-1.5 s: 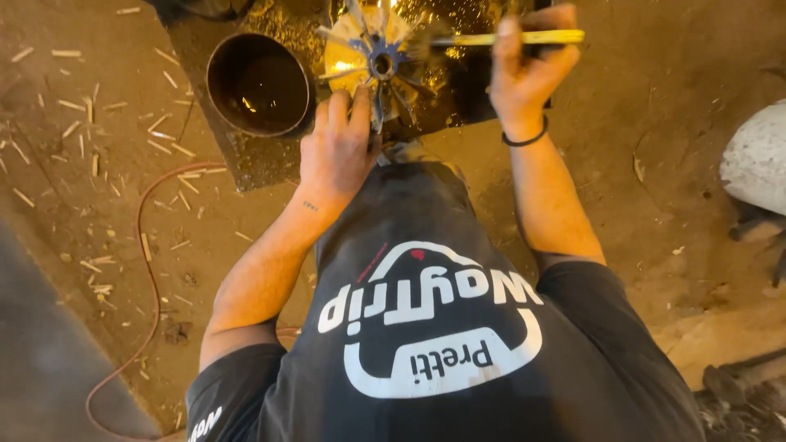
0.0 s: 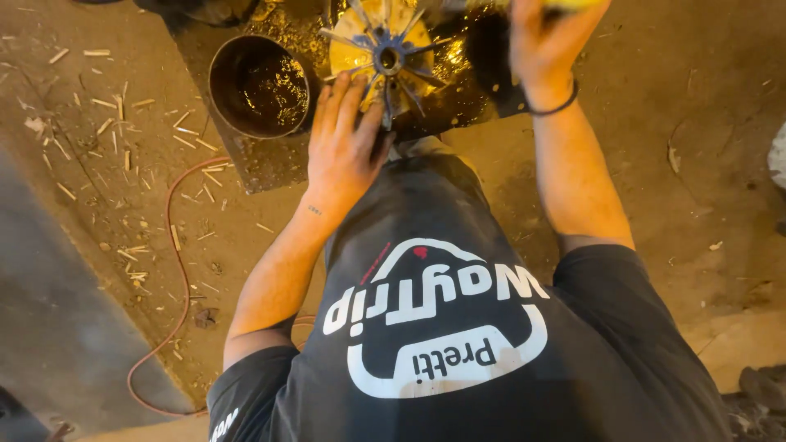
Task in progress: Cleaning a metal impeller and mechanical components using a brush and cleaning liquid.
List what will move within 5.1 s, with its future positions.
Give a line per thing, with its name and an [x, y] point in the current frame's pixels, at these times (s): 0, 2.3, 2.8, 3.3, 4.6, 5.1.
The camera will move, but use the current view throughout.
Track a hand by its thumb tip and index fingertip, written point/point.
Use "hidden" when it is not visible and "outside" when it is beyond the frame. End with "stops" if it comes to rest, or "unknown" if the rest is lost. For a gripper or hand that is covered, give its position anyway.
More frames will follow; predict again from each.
yellow-handled paintbrush: hidden hidden hidden outside [512, 48] [490, 56]
blue and white finned metal impeller: [388, 56] [380, 64] [370, 64] [379, 70] [411, 65] [411, 62]
left hand: [390, 138]/[380, 98] [377, 106]/[389, 70] [380, 112]/[388, 72] [383, 126]/[386, 73] [405, 136]/[392, 68] [396, 119]/[392, 68]

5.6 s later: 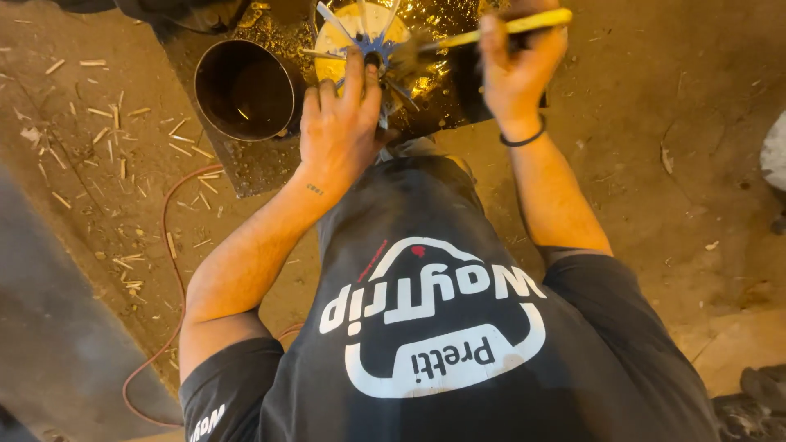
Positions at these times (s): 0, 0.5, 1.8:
yellow-handled paintbrush: [479, 36] [486, 17] [346, 109]
blue and white finned metal impeller: [371, 58] [354, 56] [328, 87]
left hand: [385, 129]/[368, 67] [394, 124]/[369, 79] [350, 213]/[341, 188]
right hand: [494, 15]/[512, 17] outside [351, 113]/[365, 81]

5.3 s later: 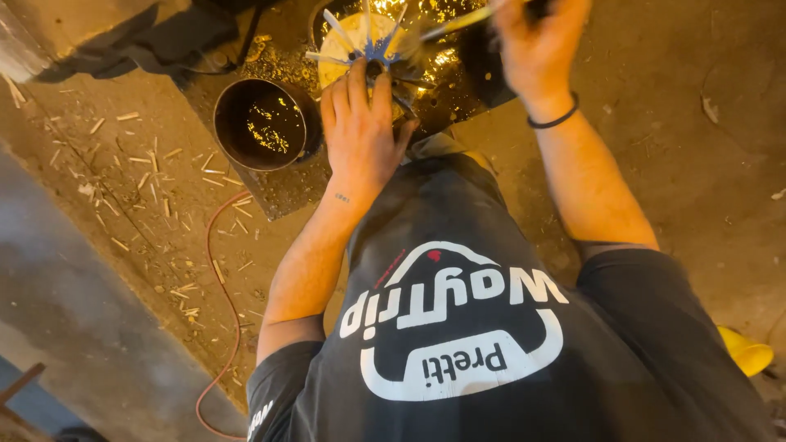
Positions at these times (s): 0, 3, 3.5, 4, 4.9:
yellow-handled paintbrush: [473, 18] hidden [464, 60] [460, 24] [496, 31]
blue and white finned metal impeller: [372, 66] [419, 104] [416, 103] [413, 98] [399, 109]
left hand: [411, 123]/[382, 71] [406, 149]/[396, 108] [408, 147]/[396, 104] [411, 138]/[399, 100] [412, 135]/[402, 102]

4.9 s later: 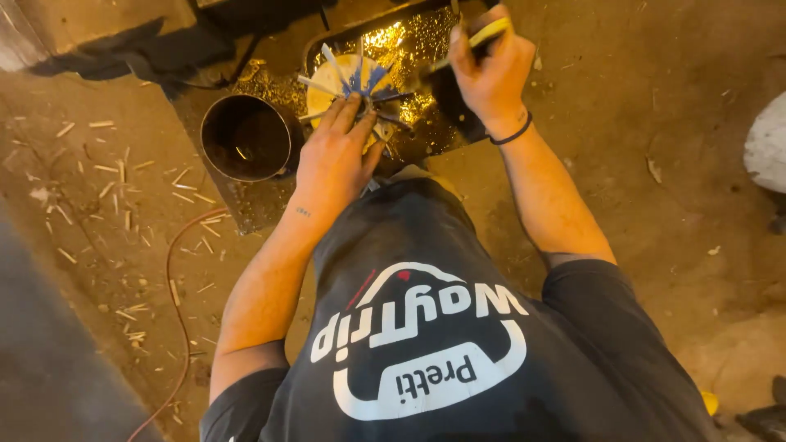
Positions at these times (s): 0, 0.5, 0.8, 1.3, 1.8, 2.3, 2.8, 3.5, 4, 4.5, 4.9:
yellow-handled paintbrush: [461, 49] [448, 48] [411, 30] [308, 143] [457, 77] [478, 82] [483, 46] [421, 77] [424, 72] [413, 59] [363, 52]
blue and white finned metal impeller: [356, 99] [330, 102] [316, 128] [308, 148] [308, 148] [309, 133] [342, 121] [288, 102] [274, 111] [277, 113] [294, 114]
left hand: [379, 144]/[371, 111] [390, 140]/[378, 107] [389, 170]/[385, 129] [348, 233]/[340, 215] [363, 228]/[364, 204] [377, 139]/[363, 107] [393, 124]/[370, 87] [346, 132]/[299, 84] [352, 142]/[298, 88] [353, 146]/[299, 90] [348, 174]/[330, 143]
right hand: [451, 26]/[468, 34] [459, 20]/[479, 23] outside [300, 159]/[307, 136] [513, 65]/[527, 54] [493, 62]/[513, 41] outside [422, 66]/[441, 68] [415, 64]/[435, 62] [407, 50]/[428, 54] [365, 43]/[384, 38]

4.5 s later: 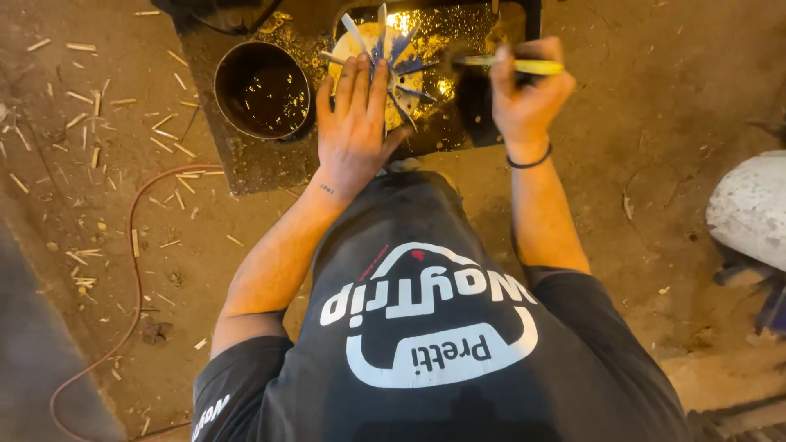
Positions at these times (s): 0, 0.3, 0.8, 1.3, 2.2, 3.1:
yellow-handled paintbrush: [497, 63] [461, 41] [476, 41] [408, 63] [249, 114] [341, 123]
blue and white finned metal impeller: [381, 74] [389, 81] [401, 84] [426, 82] [331, 147] [331, 147]
left hand: [407, 131]/[379, 60] [391, 158]/[386, 123] [414, 154]/[407, 96] [417, 147]/[416, 94] [281, 176]/[195, 141] [264, 170]/[152, 110]
right hand: [498, 52]/[511, 62] [469, 33]/[483, 34] [472, 16]/[489, 14] unknown

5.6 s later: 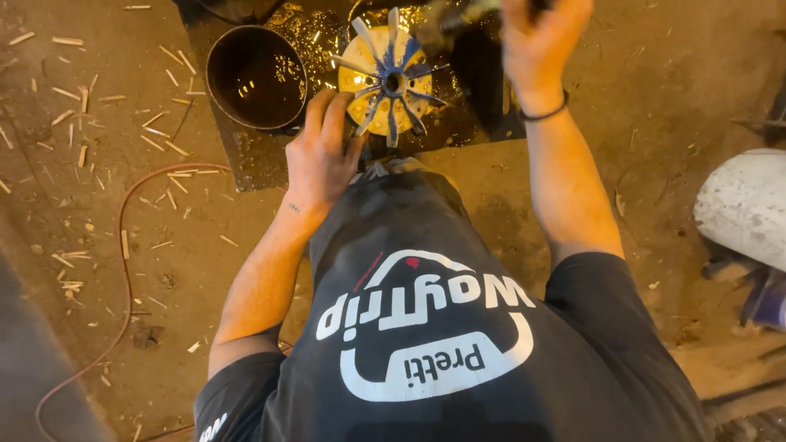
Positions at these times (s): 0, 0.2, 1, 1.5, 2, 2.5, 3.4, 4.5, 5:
yellow-handled paintbrush: [476, 12] [485, 25] [510, 64] [533, 81] [492, 104] [505, 85] [476, 94] [479, 111] [341, 86]
blue and white finned metal impeller: [393, 81] [395, 82] [395, 73] [400, 73] [399, 66] [411, 62] [404, 60] [397, 65] [413, 74]
left hand: [363, 137]/[349, 93] [365, 135]/[350, 92] [368, 133]/[353, 92] [370, 134]/[350, 94] [373, 135]/[356, 95] [376, 136]/[362, 96] [381, 137]/[357, 107] [381, 140]/[359, 111] [326, 175]/[292, 157]
right hand: outside/[529, 9] [500, 0]/[516, 5] [529, 46]/[541, 45] [545, 67]/[554, 73] [510, 92]/[516, 99] [517, 76]/[531, 86] [496, 86]/[505, 97] [486, 90]/[501, 102] [343, 105]/[357, 82]

